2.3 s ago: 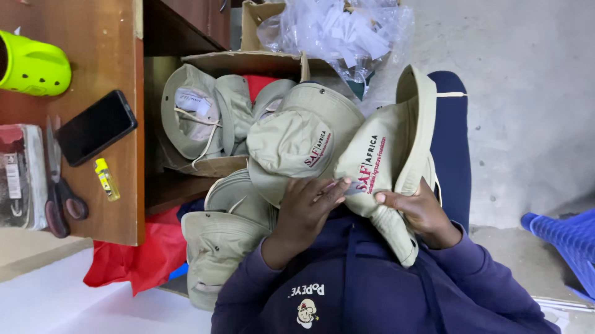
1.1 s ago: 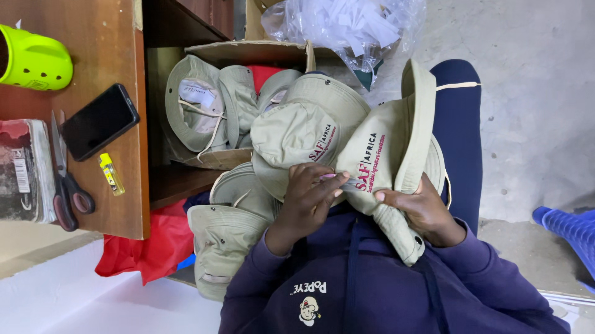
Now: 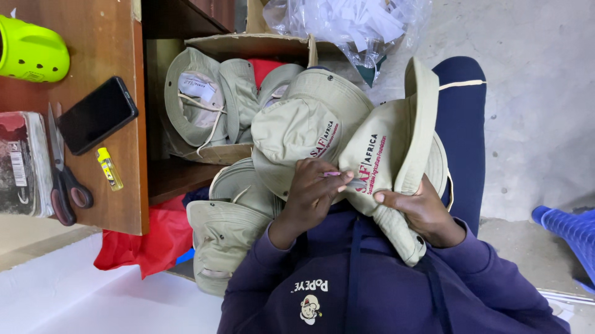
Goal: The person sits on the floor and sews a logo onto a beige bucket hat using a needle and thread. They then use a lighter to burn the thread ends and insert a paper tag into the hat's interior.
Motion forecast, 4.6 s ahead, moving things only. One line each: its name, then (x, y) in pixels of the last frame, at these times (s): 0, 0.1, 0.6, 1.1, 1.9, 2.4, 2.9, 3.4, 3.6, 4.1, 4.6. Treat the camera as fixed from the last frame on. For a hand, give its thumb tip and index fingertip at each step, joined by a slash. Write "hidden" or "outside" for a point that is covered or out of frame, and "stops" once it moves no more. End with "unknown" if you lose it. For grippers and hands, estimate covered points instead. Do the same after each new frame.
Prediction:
beige bucket hat with SAF Africa logo: (394, 156) (393, 156) (417, 148) (423, 147) (435, 144) stops
small pink-handled thread snips: (337, 175) (336, 176) (350, 194) (357, 193) (362, 186) (364, 186) (363, 183) (362, 184) (363, 185) (364, 181) (362, 179)
left hand: (344, 186)/(354, 176) (341, 185)/(354, 176) (353, 204)/(354, 184) (356, 203)/(359, 179) (361, 194)/(363, 168) (365, 193)/(365, 168) (360, 188)/(361, 170) (362, 194)/(361, 172) (362, 195)/(363, 174) (362, 188)/(367, 172) (358, 188)/(359, 170)
right hand: (367, 198)/(369, 164) (367, 198)/(370, 165) (387, 197)/(394, 167) (390, 193)/(396, 171) (391, 187)/(397, 170) (388, 188)/(393, 173) (390, 191)/(398, 171) (391, 191)/(396, 174) (389, 191)/(395, 174) (388, 188)/(394, 168) (389, 190)/(397, 170)

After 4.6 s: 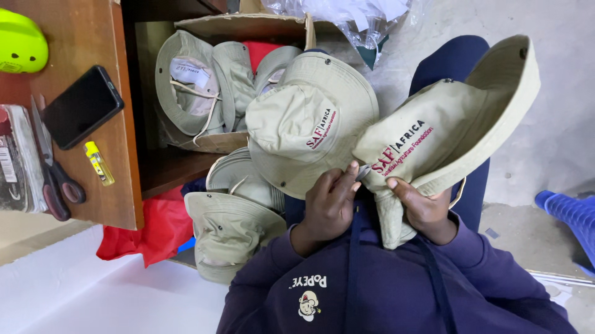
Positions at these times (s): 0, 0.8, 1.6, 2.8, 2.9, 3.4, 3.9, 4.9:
beige bucket hat with SAF Africa logo: (439, 133) (423, 137) (406, 141) (395, 150) stops
small pink-handled thread snips: (360, 173) (347, 167) (341, 170) (335, 174) (336, 173) (333, 180) (341, 180) (345, 175)
left hand: (356, 183)/(357, 164) (345, 173)/(360, 157) (344, 179)/(353, 165) (339, 178)/(345, 166) (340, 177)/(347, 166) (341, 184)/(346, 166) (352, 189)/(354, 173) (350, 181)/(356, 167)
right hand: (389, 184)/(398, 162) (387, 185)/(395, 151) (382, 185)/(382, 145) (374, 196)/(375, 159) (375, 195)/(374, 160) (371, 192)/(374, 150) (380, 176)/(377, 145) (375, 179)/(378, 141)

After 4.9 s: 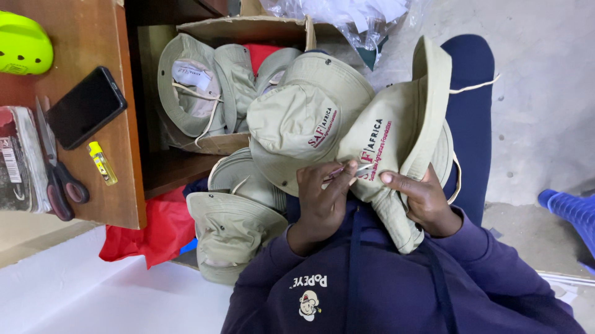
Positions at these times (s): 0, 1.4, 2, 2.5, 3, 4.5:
small pink-handled thread snips: (346, 172) (345, 175) (349, 174) (347, 175) (352, 171) (363, 175)
right hand: (375, 175)/(378, 138) (372, 185)/(378, 145) (372, 186)/(378, 149) (372, 183)/(379, 143) (369, 187)/(377, 144) (375, 185)/(385, 148)

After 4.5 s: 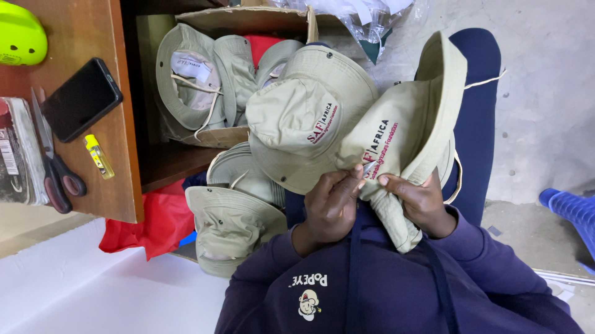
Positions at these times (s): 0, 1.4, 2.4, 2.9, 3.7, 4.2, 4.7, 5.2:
beige bucket hat with SAF Africa logo: (405, 142) (400, 147) (403, 145) (400, 147) stops
small pink-handled thread snips: (363, 173) (349, 171) (342, 171) (346, 174) (340, 175) stops
left hand: (361, 179)/(363, 168) (348, 176)/(349, 167) (342, 182)/(345, 165) (346, 183)/(350, 169) (337, 182)/(340, 167) (339, 182)/(341, 170) (339, 180)/(344, 170) (338, 177)/(346, 167)
right hand: (375, 183)/(386, 146) (372, 193)/(379, 155) (386, 192)/(384, 157) (383, 192)/(382, 157) (374, 193)/(377, 154) (377, 191)/(378, 151) stops

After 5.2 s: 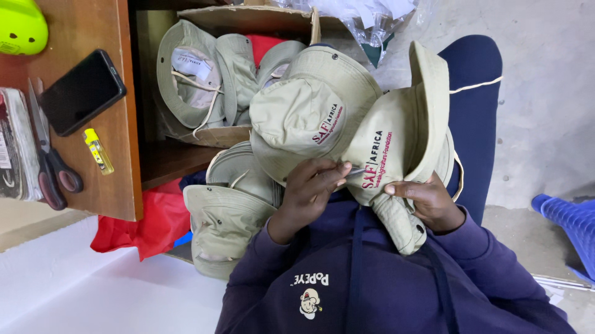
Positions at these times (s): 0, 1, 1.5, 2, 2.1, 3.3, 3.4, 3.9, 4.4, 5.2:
right hand: (383, 190)/(382, 153) (377, 195)/(377, 160) (373, 195)/(377, 157) (440, 179)/(408, 155) (431, 182)/(404, 140) (371, 167)/(377, 153) stops

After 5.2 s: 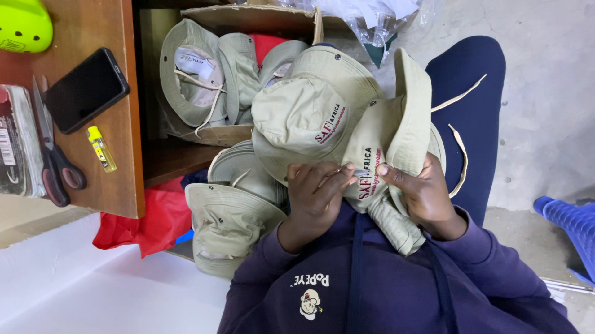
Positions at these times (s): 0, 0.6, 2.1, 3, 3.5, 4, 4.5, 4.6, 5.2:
right hand: (372, 168)/(378, 153) (379, 169)/(383, 154) (374, 175)/(376, 149) (374, 177)/(378, 151) (370, 175)/(374, 152) (373, 176)/(377, 149) (372, 183)/(376, 160) stops

